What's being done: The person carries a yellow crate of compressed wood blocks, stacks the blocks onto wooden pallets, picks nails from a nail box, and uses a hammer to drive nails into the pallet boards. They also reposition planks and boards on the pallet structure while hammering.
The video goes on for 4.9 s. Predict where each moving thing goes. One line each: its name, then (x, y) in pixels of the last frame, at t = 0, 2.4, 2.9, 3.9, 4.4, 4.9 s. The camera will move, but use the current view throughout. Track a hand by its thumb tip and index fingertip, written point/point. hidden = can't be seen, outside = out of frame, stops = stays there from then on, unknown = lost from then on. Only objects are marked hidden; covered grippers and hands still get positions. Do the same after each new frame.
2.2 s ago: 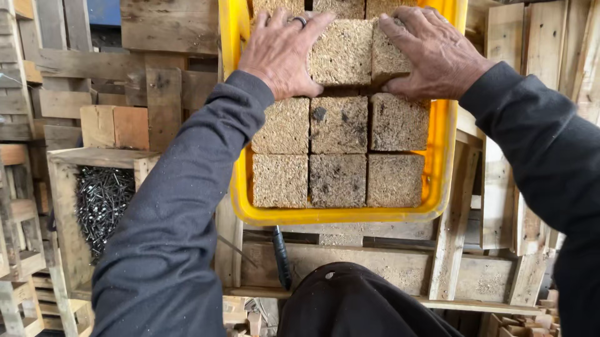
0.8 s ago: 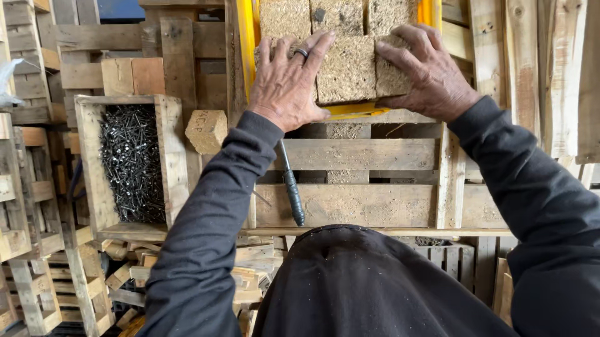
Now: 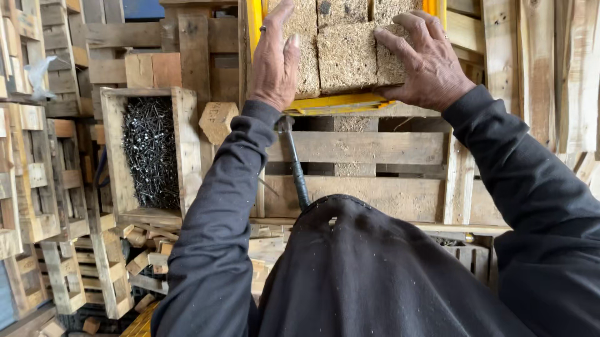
compressed wood block: (394, 56) (423, 204) (418, 202) (475, 217) (503, 225) (490, 221)
compressed wood block: (347, 58) (382, 91) (400, 211) (407, 220) (452, 241) (452, 241)
compressed wood block: (302, 66) (232, 65) (232, 65) hidden hidden hidden
left hand: (299, 37)/(288, 3) (357, 98)/(348, 42) (378, 222)/(394, 186) (385, 237)/(394, 188) (427, 249)/(438, 199) (462, 235)/(488, 194)
right hand: (379, 97)/(375, 32) (406, 217)/(432, 183) (414, 216)/(429, 184) unknown

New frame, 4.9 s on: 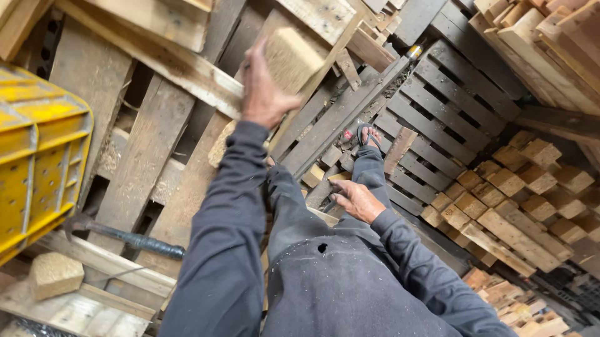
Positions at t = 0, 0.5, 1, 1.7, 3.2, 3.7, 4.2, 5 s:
compressed wood block: (291, 61) (293, 64) (295, 73) (308, 51) (288, 63) stops
compressed wood block: (222, 145) (222, 145) (222, 145) hidden (222, 135) (231, 138) (237, 135) (225, 154)
left hand: (305, 95)/(265, 34) (281, 96)/(276, 33) (299, 117)/(299, 61) (284, 45)/(269, 41) (204, 120)/(210, 132) (236, 160)/(212, 139) (228, 134)/(220, 127) (201, 145)/(201, 137)
right hand: (327, 192)/(325, 173) (351, 155)/(351, 136) (351, 172)/(350, 155) (351, 162)/(350, 146) (256, 157)/(260, 128) (248, 127)/(254, 106) (245, 107)/(254, 105) (255, 157)/(248, 149)

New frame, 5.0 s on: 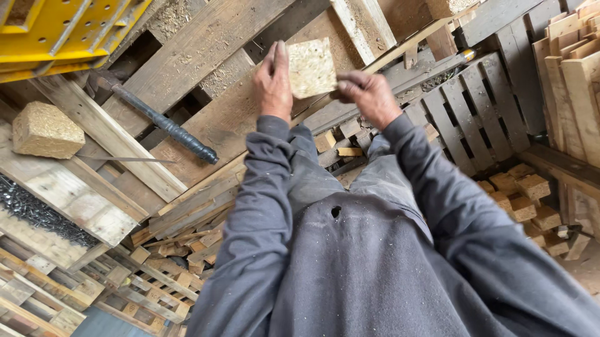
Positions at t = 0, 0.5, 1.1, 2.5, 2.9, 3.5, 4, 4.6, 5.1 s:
compressed wood block: (311, 67) (311, 83) (315, 52) (335, 52) stops
compressed wood block: hidden hidden hidden outside (88, 64) (244, 115) (259, 104) (266, 100) (267, 96)
left hand: (284, 49)/(278, 43) (290, 72)/(295, 54) (381, 27)/(365, 37) (157, 38)/(89, 22) unknown
right hand: (338, 84)/(330, 73) (303, 139)/(299, 105) (306, 138)/(301, 118) (188, 22)/(172, 10) (163, 68)/(166, 66) (303, 122)/(304, 117) (269, 134)/(289, 79) (278, 114)/(280, 91) (294, 121)/(264, 62)

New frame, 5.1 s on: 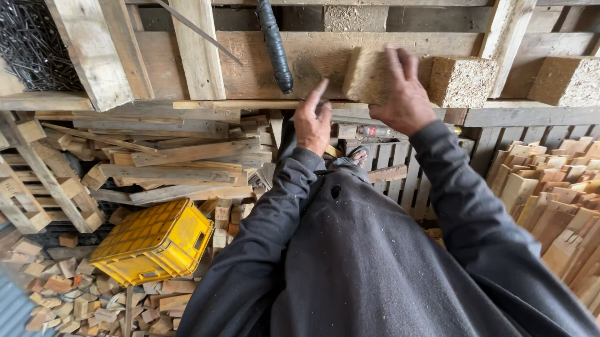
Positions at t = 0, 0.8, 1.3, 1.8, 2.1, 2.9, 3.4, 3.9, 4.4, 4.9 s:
compressed wood block: (370, 76) (345, 85) (323, 82) (323, 82) (323, 82) (323, 82) (323, 82) (323, 82) hidden hidden
pale wooden plank with dark knots: hidden hidden outside outside outside outside (515, 102) (460, 106) (465, 97) (470, 97)
left hand: (333, 101)/(328, 76) (344, 87)/(334, 55) (520, 11)/outside outside outside (469, 22)/(440, 12) (373, 129)/(398, 75) (366, 131)/(370, 76) (422, 130)/(453, 79) (513, 114)/(550, 84)
right hand: (373, 112)/(395, 45) (358, 118)/(371, 64) outside (541, 7)/(539, 2) outside outside (576, 96)/(552, 88) (524, 107)/(497, 107) (510, 122)/(501, 118) (513, 99)/(576, 103)

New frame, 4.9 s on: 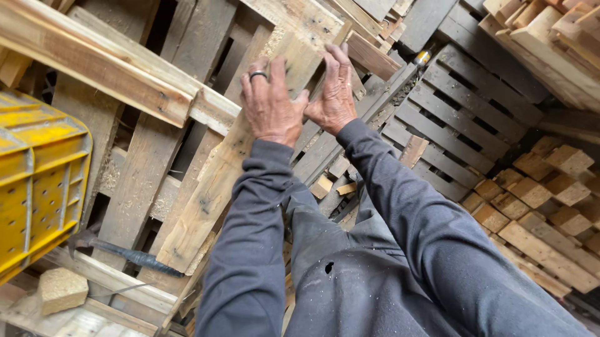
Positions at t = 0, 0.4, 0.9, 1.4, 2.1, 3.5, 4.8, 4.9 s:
pale wooden plank with dark knots: (234, 154) (240, 148) (241, 153) (229, 163) (208, 167) stops
left hand: (305, 92)/(280, 58) (305, 100)/(282, 66) (309, 96)/(288, 64) (316, 87)/(278, 47) (150, 309)/(144, 305) outside outside outside
right hand: (281, 95)/(316, 36) (291, 103)/(320, 44) (292, 94)/(320, 40) (292, 87)/(320, 25) (175, 278)/(168, 280) (101, 323)/(99, 319) (74, 334)/(73, 335) (67, 330)/(68, 330)

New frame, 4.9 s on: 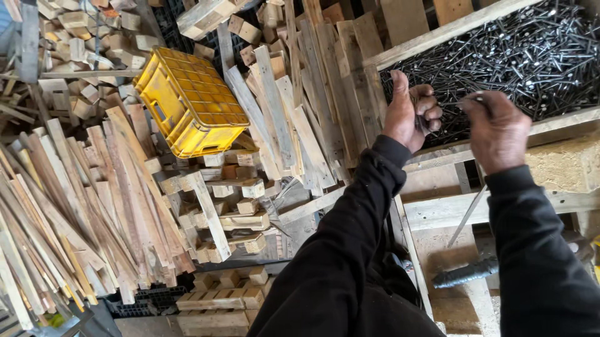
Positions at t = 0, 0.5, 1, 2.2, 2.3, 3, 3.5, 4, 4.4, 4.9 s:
claw hammer with dark handle: (480, 269) (480, 269) (480, 269) (481, 275) (491, 277) outside outside outside outside outside
handful of steel nails: (422, 122) (454, 109) (465, 147) (431, 257) (422, 258) outside outside outside outside outside
left hand: (398, 75)/(424, 95) (454, 67)/(470, 87) (469, 105)/(479, 122) (446, 250)/(443, 249) (436, 251)/(437, 251) outside outside outside outside outside
right hand: (469, 105)/(468, 106) (495, 113)/(500, 114) (516, 146)/(514, 141) (489, 262)/(487, 263) (494, 267)/(492, 266) outside outside outside outside outside

